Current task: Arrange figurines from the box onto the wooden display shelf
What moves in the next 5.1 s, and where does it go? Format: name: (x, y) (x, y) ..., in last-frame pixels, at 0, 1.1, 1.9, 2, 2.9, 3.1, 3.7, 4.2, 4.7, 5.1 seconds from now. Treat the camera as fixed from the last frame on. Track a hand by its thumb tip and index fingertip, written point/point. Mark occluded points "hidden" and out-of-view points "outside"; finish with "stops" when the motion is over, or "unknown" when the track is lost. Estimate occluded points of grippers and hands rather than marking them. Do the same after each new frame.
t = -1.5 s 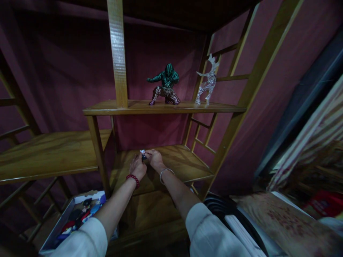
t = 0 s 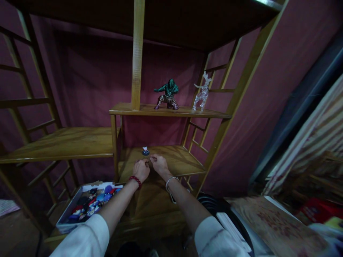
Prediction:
left hand: (146, 164)/(149, 162) (133, 198)/(138, 198) (111, 221)/(116, 219) (110, 220)/(114, 219) (103, 211)/(103, 210) (103, 208)/(102, 209) (103, 207)/(102, 203) (104, 206)/(103, 203) (103, 204)/(103, 198) (102, 200)/(103, 194)
right hand: (151, 159)/(149, 157) (139, 196)/(135, 193) (115, 219)/(109, 215) (113, 219)/(107, 215) (109, 219)/(103, 216) (105, 221)/(103, 217) (105, 222)/(103, 217) (106, 221)/(103, 217) (106, 223)/(103, 218) (106, 220)/(103, 218)

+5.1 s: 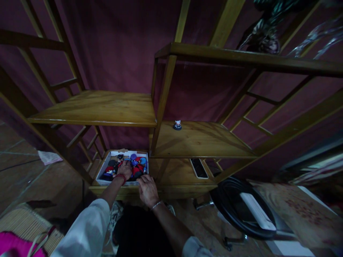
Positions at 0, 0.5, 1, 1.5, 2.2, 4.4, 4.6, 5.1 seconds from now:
left hand: (131, 167)/(131, 162) (128, 168)/(130, 160) (127, 167)/(129, 162) (128, 167)/(130, 162) (127, 167)/(127, 165) (137, 171)/(135, 171) (138, 172)/(136, 174) (139, 171)/(138, 174)
right hand: (139, 185)/(136, 183) (140, 185)/(136, 182) (140, 186)/(137, 182) (140, 186)/(136, 182) (140, 186)/(136, 183) (138, 181)/(137, 174) stops

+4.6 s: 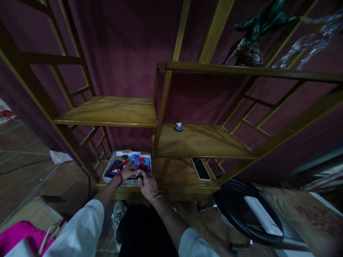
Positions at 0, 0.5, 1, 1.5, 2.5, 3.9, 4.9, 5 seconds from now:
left hand: (142, 171)/(139, 173) (143, 170)/(141, 174) (142, 168)/(140, 175) (142, 170)/(140, 174) (140, 168)/(139, 173) (126, 170)/(128, 170) (137, 175)/(140, 171) (137, 175)/(141, 171)

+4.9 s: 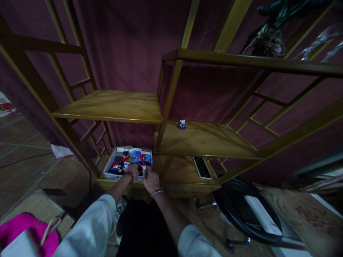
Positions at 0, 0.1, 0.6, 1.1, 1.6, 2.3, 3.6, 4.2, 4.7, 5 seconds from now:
small white cat figurine with dark red trim: (145, 169) (145, 169) (145, 169) (145, 169) (145, 168) (146, 169) (147, 172) (148, 175) (148, 179) (148, 179)
black round figurine base: hidden hidden hidden (139, 169) (137, 167) (137, 167) (139, 176) (139, 179) (139, 184) (139, 185)
left hand: (138, 172)/(141, 167) (138, 171)/(141, 168) (138, 171)/(140, 169) (138, 171)/(141, 169) (137, 168)/(139, 167) (138, 168)/(141, 167) (139, 172)/(138, 171) (137, 176)/(140, 171) (138, 180)/(137, 177) (139, 180)/(137, 179)
right hand: (146, 171)/(146, 168) (146, 171)/(146, 169) (145, 171)/(146, 169) (145, 171)/(145, 169) (145, 171)/(145, 169) (147, 172)/(145, 167) (146, 174)/(146, 170) (145, 178)/(145, 174) (144, 182)/(144, 177) (145, 183)/(145, 178)

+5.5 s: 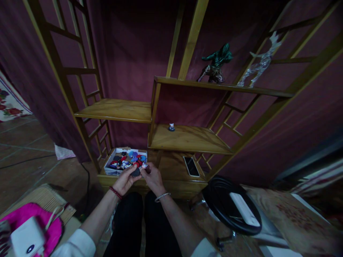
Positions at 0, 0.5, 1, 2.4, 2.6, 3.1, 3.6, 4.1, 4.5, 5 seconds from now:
small white cat figurine with dark red trim: (145, 167) (147, 167) (150, 167) (151, 166) (151, 166) (152, 165) stops
black round figurine base: (136, 172) (137, 172) (137, 171) (144, 170) (144, 170) stops
left hand: (137, 167)/(138, 167) (137, 165)/(139, 166) (137, 165)/(141, 166) (142, 168)/(145, 166) stops
right hand: (142, 169)/(142, 166) (144, 169)/(145, 165) (146, 168)/(147, 164) (148, 168)/(149, 164) (148, 168)/(149, 164) (149, 167)/(150, 162) stops

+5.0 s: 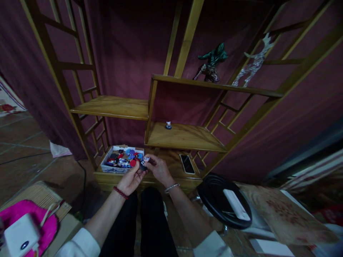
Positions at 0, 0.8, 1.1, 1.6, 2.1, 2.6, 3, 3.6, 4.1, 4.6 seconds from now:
left hand: (139, 162)/(142, 163) (140, 164)/(142, 164) (140, 165)/(142, 164) (142, 166)/(143, 165) (142, 166)/(144, 165) (143, 167)/(144, 165) (142, 166)/(144, 165) (144, 166)/(147, 164) stops

